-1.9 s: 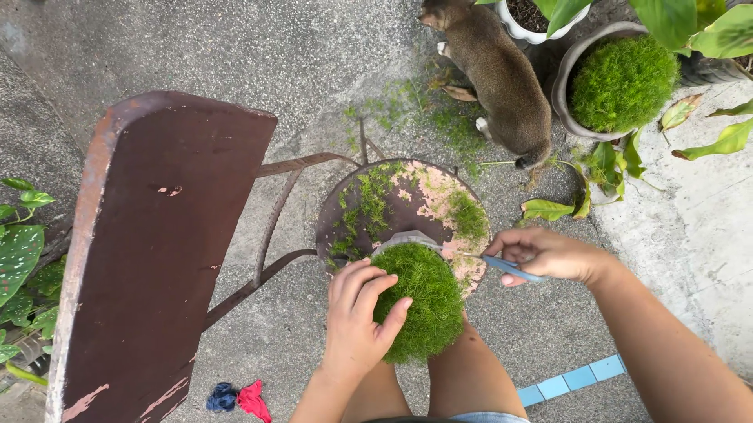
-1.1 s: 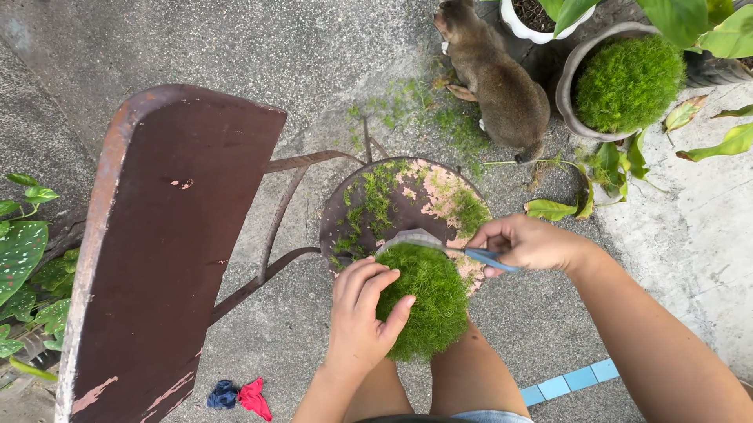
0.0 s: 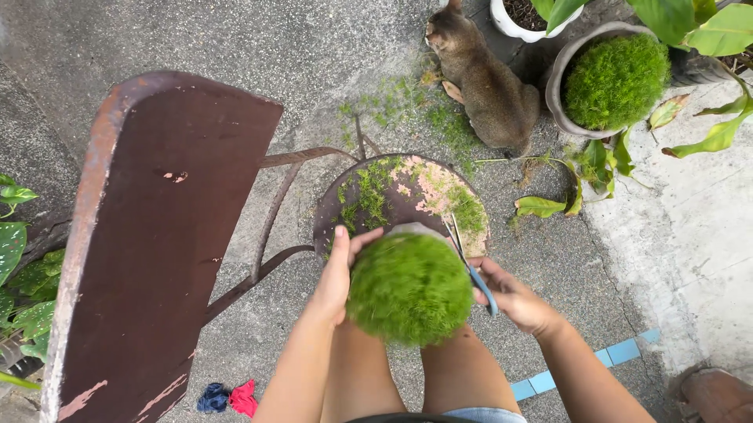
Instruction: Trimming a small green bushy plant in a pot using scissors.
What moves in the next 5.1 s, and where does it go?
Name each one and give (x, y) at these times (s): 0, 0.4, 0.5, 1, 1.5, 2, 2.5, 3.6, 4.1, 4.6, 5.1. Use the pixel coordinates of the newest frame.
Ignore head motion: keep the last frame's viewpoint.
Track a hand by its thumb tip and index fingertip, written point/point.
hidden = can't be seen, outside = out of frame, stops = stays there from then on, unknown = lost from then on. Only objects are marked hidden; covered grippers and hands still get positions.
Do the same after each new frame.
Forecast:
blue-handled scissors: (468, 268) (478, 269) (480, 267) (488, 261) (477, 257) (468, 245) (460, 246) (484, 263) (488, 272) (477, 273) (466, 275)
bushy green plant in grey pot: (409, 286) (412, 276) (411, 277) (407, 286) (412, 291) (408, 296) (409, 300) (426, 290) (409, 305) stops
left hand: (338, 229)/(381, 232) (334, 242)/(368, 228) (331, 244)/(366, 228) (324, 249)/(376, 226) (334, 252)/(391, 233) (328, 257)/(390, 227) (325, 258)/(386, 222) (357, 209)/(397, 211) (359, 235)/(416, 245) (357, 236)/(418, 244) (352, 235)/(419, 235)
right hand: (472, 294)/(462, 265) (482, 305)/(478, 269) (485, 299)/(483, 268) (509, 294)/(491, 255) (514, 285)/(492, 245) (506, 278)/(477, 235) (513, 272)/(463, 232) (481, 294)/(475, 260) (510, 306)/(492, 266) (504, 316)/(486, 261) (505, 307)/(473, 259)

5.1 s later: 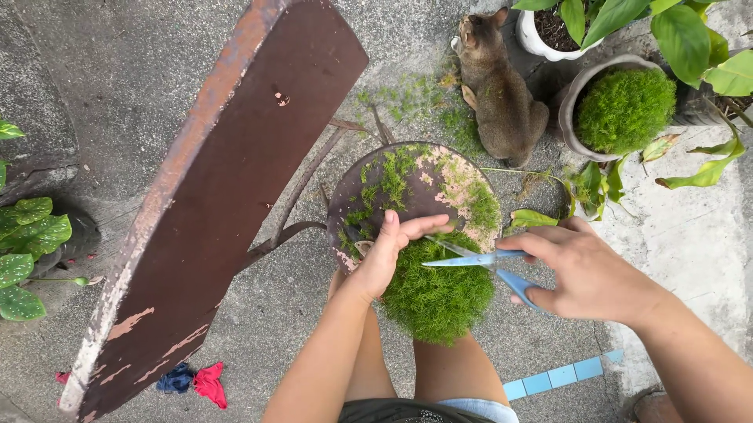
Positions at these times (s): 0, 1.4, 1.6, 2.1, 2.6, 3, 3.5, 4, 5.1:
blue-handled scissors: (489, 260) (490, 272) (497, 284) (498, 261) (497, 250) (489, 239) (475, 238) (494, 201) (483, 251)
bushy green plant in grey pot: (437, 284) (420, 270) (419, 267) (423, 265) (421, 266) (421, 270) (424, 274) (420, 266) (400, 244)
left hand: (390, 209)/(447, 218) (373, 177)/(411, 190) (360, 198)/(408, 204) (368, 209)/(412, 212) (368, 209)/(414, 213) (368, 212)/(417, 214) (364, 218)/(410, 198) (329, 234)/(363, 220) (311, 208)/(362, 188)
right hand: (525, 292)/(499, 244) (486, 306)/(488, 269) (497, 319)/(497, 281) (500, 297)/(493, 258) (512, 288)/(500, 245) (512, 277)/(500, 231) (513, 266)/(489, 227) (485, 233)/(487, 209) (504, 278)/(496, 239)

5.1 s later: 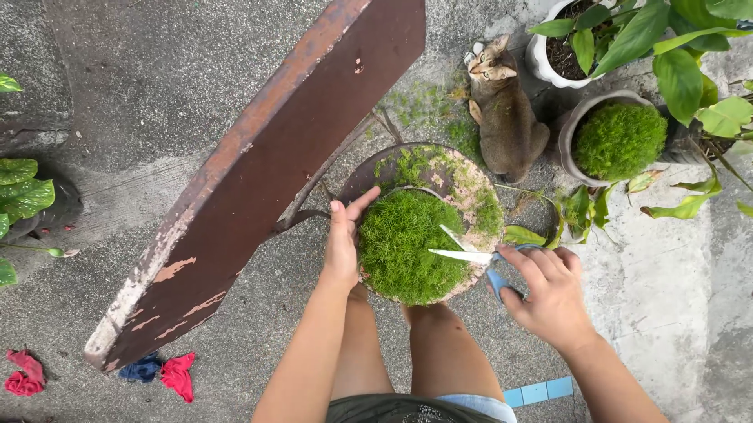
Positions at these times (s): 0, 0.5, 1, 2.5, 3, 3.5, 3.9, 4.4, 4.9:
blue-handled scissors: (489, 258) (493, 261) (502, 245) (496, 250) (494, 261) (502, 241) (483, 224) (473, 221) (492, 243)
left hand: (331, 199)/(379, 188) (340, 205)/(387, 191) (339, 211)/(388, 196) (380, 162)/(415, 176) (342, 196)/(389, 190) (351, 203)/(398, 197) (352, 203)/(403, 197) (352, 201)/(398, 187) (356, 204)/(400, 189)
right hand: (506, 287)/(504, 248) (511, 285)/(509, 249) (504, 286)/(504, 245) (491, 285)/(487, 248) (500, 289)/(499, 258) (517, 266)/(506, 239) (505, 256)/(494, 222) (499, 246)/(484, 220) (500, 273)/(500, 244)

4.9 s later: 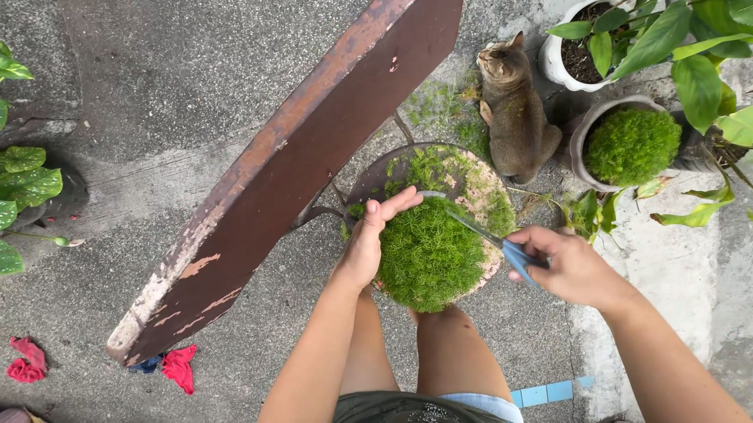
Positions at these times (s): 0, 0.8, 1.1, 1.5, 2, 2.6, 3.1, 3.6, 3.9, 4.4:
blue-handled scissors: (501, 244) (498, 202) (497, 204) (505, 242) (502, 266) (506, 242) (513, 238) (500, 272) (497, 261) (504, 218)
bushy green plant in grey pot: (429, 251) (427, 250) (430, 243) (438, 240) (443, 240) (440, 241) (444, 241) (445, 239) (446, 239) (438, 242)
left hand: (369, 203)/(412, 188) (333, 215)/(370, 202) (355, 192)/(392, 200) (402, 146)/(430, 168) (371, 186)/(419, 180) (372, 189)/(421, 185) (374, 187)/(423, 186) (372, 185)/(422, 184) (371, 184)/(421, 183) (353, 187)/(401, 177)
right hand: (509, 275)/(509, 246) (489, 227)/(494, 200) (492, 224)/(488, 207) (492, 273)/(497, 245) (515, 296)/(516, 263) (508, 281)/(516, 239) (508, 278)/(513, 244) (488, 301)/(501, 266) (486, 292)/(496, 262) (513, 259)/(506, 220)

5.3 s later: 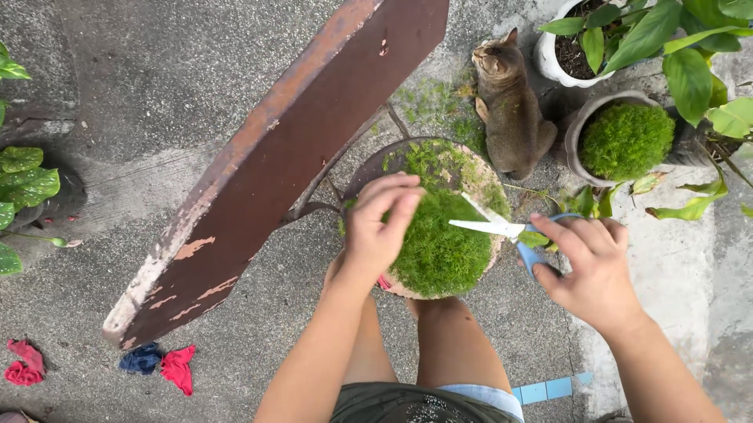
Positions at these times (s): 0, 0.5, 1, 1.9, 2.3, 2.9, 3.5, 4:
blue-handled scissors: (513, 230) (497, 235) (493, 235) (510, 227) (548, 256) (459, 272) (418, 274) (463, 311)
pink-handled pruning shears: (384, 281) (384, 281) (384, 281) (384, 281) (384, 281) (377, 265) (364, 246) (365, 246)
left hand: (417, 204)/(419, 197) (374, 212)/(388, 202) (379, 217)/(396, 207) (421, 252)/(425, 214) (387, 196)/(379, 158) (375, 248)/(379, 238) (353, 226)/(360, 222) (365, 209)/(372, 197)
right hand: (534, 263)/(535, 220) (531, 248)/(513, 227) (527, 250)/(506, 223) (520, 261)/(527, 227) (528, 290)/(557, 260) (447, 299)/(480, 276) (415, 291)/(434, 274) (442, 313)/(457, 311)

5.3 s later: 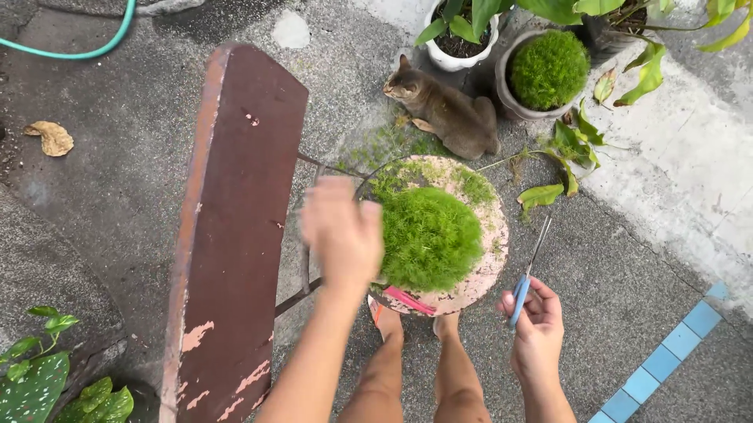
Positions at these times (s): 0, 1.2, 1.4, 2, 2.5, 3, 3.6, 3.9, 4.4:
blue-handled scissors: (526, 276) (545, 259) (550, 254) (550, 240) (552, 248) (509, 256) (511, 242) (499, 226) (491, 229)
left hand: (383, 209)/(363, 187) (352, 221)/(323, 204) (494, 330)/(501, 293) (547, 373)/(553, 363) (478, 297)/(489, 289) (358, 278)/(368, 260) (363, 279)/(371, 263) (366, 275)/(373, 258) (371, 272)/(378, 254)
right hand: (510, 297)/(527, 279) (530, 285)/(551, 259) (537, 280)/(557, 256) (540, 271)/(557, 245) (540, 272)/(558, 248) (527, 293)/(540, 255) (523, 279)/(534, 240) (520, 249)/(517, 224) (519, 253)/(514, 226)

